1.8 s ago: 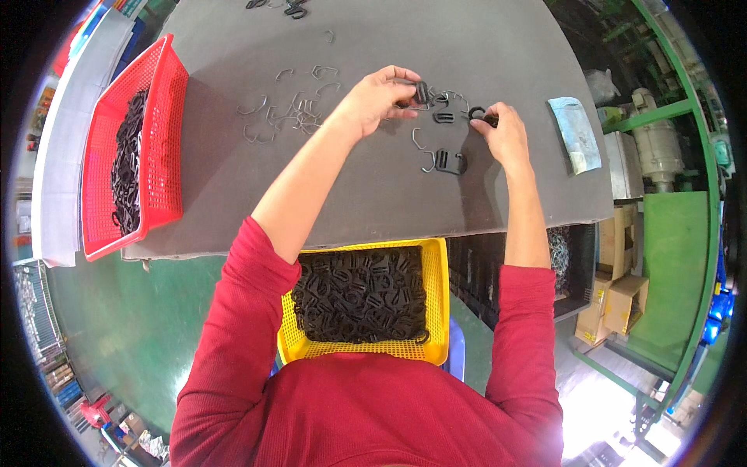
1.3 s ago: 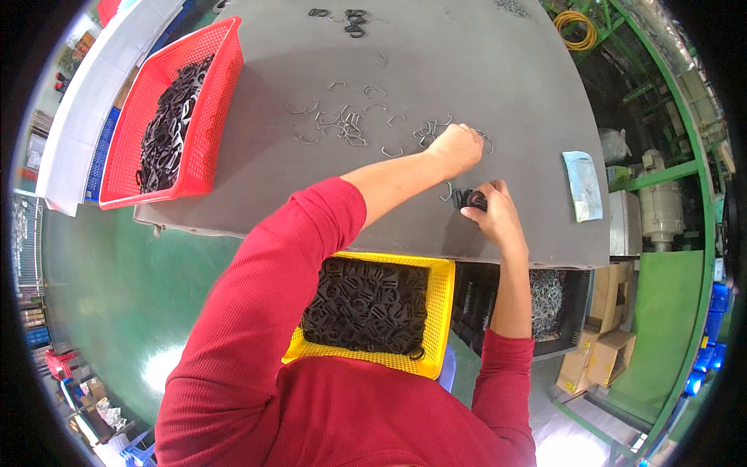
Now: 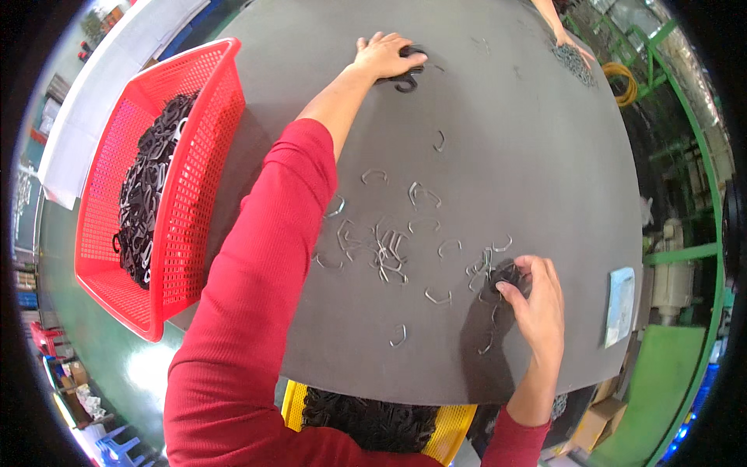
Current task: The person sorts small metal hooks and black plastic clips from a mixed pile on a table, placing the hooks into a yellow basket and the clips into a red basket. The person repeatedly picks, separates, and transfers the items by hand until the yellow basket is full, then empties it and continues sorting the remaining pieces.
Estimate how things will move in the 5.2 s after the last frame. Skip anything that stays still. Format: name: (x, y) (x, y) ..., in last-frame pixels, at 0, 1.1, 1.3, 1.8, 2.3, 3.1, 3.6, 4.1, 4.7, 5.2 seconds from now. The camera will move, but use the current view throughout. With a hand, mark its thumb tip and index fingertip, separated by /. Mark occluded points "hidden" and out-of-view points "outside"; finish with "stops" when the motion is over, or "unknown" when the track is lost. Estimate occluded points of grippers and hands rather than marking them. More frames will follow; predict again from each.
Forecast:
golden yellow plastic basket: (379, 423) (379, 423) (379, 423) (379, 423) (362, 455) (145, 49) (140, 43) (115, 129) (637, 146) (613, 172)
bunch of black plastic clips: (508, 278) (460, 200) (453, 194) hidden hidden hidden hidden hidden hidden hidden
small bunch of black plastic clips: (407, 68) (436, 243) (419, 219) hidden hidden hidden hidden hidden hidden hidden
left hand: (419, 59)/(406, 41) (442, 258)/(433, 221) (423, 248)/(410, 226) (310, 411)/(297, 376) (289, 448)/(288, 417) (94, 115)/(108, 98) (113, 156)/(124, 128) (108, 171)/(118, 153) (101, 124)/(118, 122) (88, 153)/(85, 151)
right hand: (509, 284)/(522, 264) (448, 213)/(474, 189) (443, 209)/(465, 181) (447, 409)/(478, 368) outside/(480, 441) unknown

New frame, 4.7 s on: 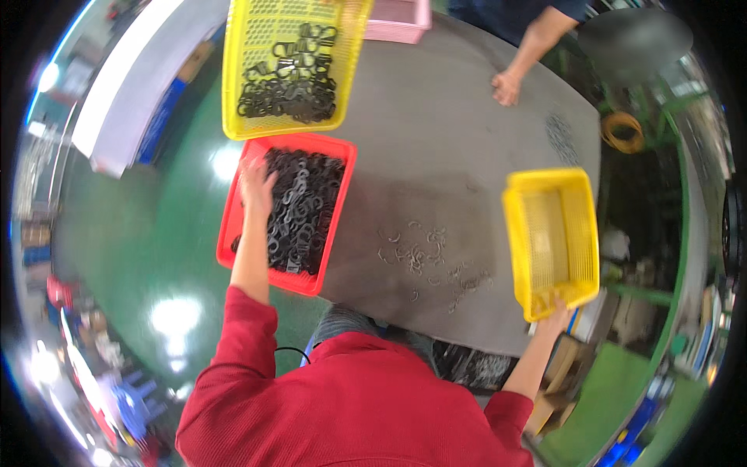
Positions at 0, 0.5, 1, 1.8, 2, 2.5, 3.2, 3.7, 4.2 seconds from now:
golden yellow plastic basket: (552, 242) (556, 239) (553, 236) (530, 253) (530, 253) (530, 253) (541, 252) (558, 245) (562, 205)
large pile of metal hooks: (561, 139) (561, 139) (561, 139) (561, 139) (555, 143) (538, 158) (494, 210) (478, 221) (481, 235)
left hand: (243, 163)/(247, 154) (242, 186)/(233, 181) (279, 189)/(273, 179) (549, 117)/(546, 107) (561, 111)/(558, 100) (549, 141)/(549, 138) (509, 150)/(511, 137) (519, 233)/(523, 231) (505, 201)/(509, 192)
right hand: (554, 299)/(570, 287) (561, 285)/(565, 276) (563, 281)/(569, 271) (584, 177)/(590, 177) (579, 155)/(585, 156) (550, 149)/(552, 139) (544, 238)/(533, 228) (591, 233)/(589, 224) (588, 237)/(584, 241)

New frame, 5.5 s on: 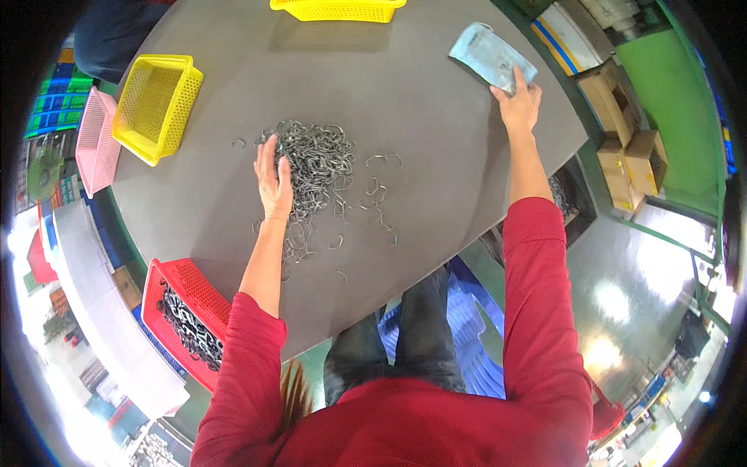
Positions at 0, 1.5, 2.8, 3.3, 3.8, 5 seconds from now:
large pile of metal hooks: (310, 163) (530, 211) (541, 203) stops
small batch of loose metal hooks: (301, 243) (301, 243) (327, 212) (327, 223) (342, 227) hidden
left hand: (286, 158)/(276, 138) (523, 214)/(533, 197) (292, 152)/(284, 128) (244, 222)/(230, 209) (265, 255)/(253, 234) (320, 231)/(321, 208)
right hand: (492, 90)/(520, 69) (557, 170)/(561, 156) (304, 161)/(292, 139) (274, 87)/(267, 66) (334, 298)/(311, 282) (541, 196)/(554, 182)

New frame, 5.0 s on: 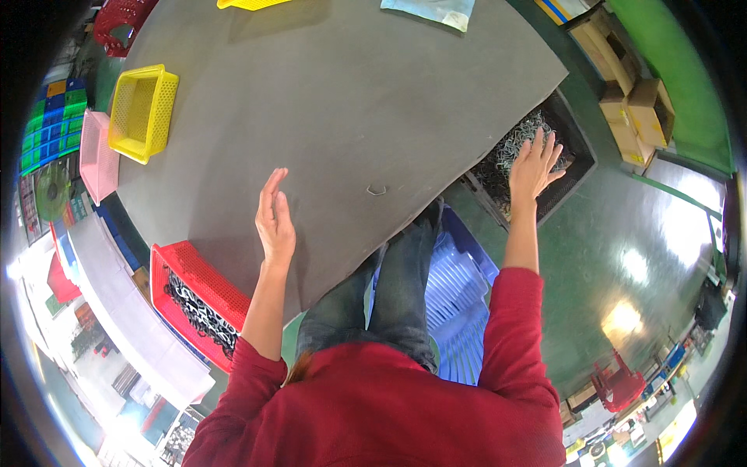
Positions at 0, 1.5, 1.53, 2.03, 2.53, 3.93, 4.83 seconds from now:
left hand: (279, 193)/(279, 171) (388, 111)/(395, 98) (390, 112)/(396, 100) (397, 133)/(405, 122) (373, 157)/(374, 136) (429, 107)/(422, 76) (216, 340)/(207, 346)
right hand: (524, 142)/(537, 126) (520, 171)/(537, 158) (519, 168)/(537, 155) (511, 136)/(514, 136) (506, 134)/(504, 136) (530, 168)/(542, 158) (228, 283)/(224, 255)

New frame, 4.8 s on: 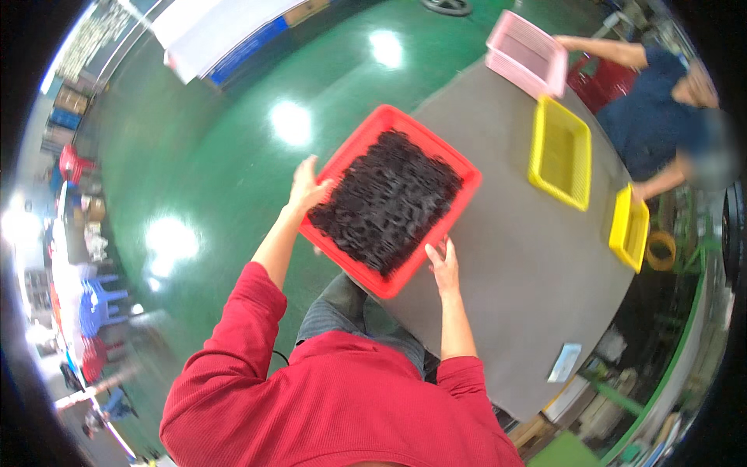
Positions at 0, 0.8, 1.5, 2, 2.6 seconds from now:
red plastic basket: (388, 201) (389, 202) (326, 173) (368, 149) (340, 147)
left hand: (329, 180)/(312, 156) (338, 193)/(355, 172) (365, 192)/(380, 163) (342, 159)/(332, 139) (332, 196)/(351, 166)
right hand: (428, 248)/(444, 236) (505, 172)/(518, 173) (456, 196)/(466, 183) (463, 187)/(482, 174) (442, 237)/(452, 227)

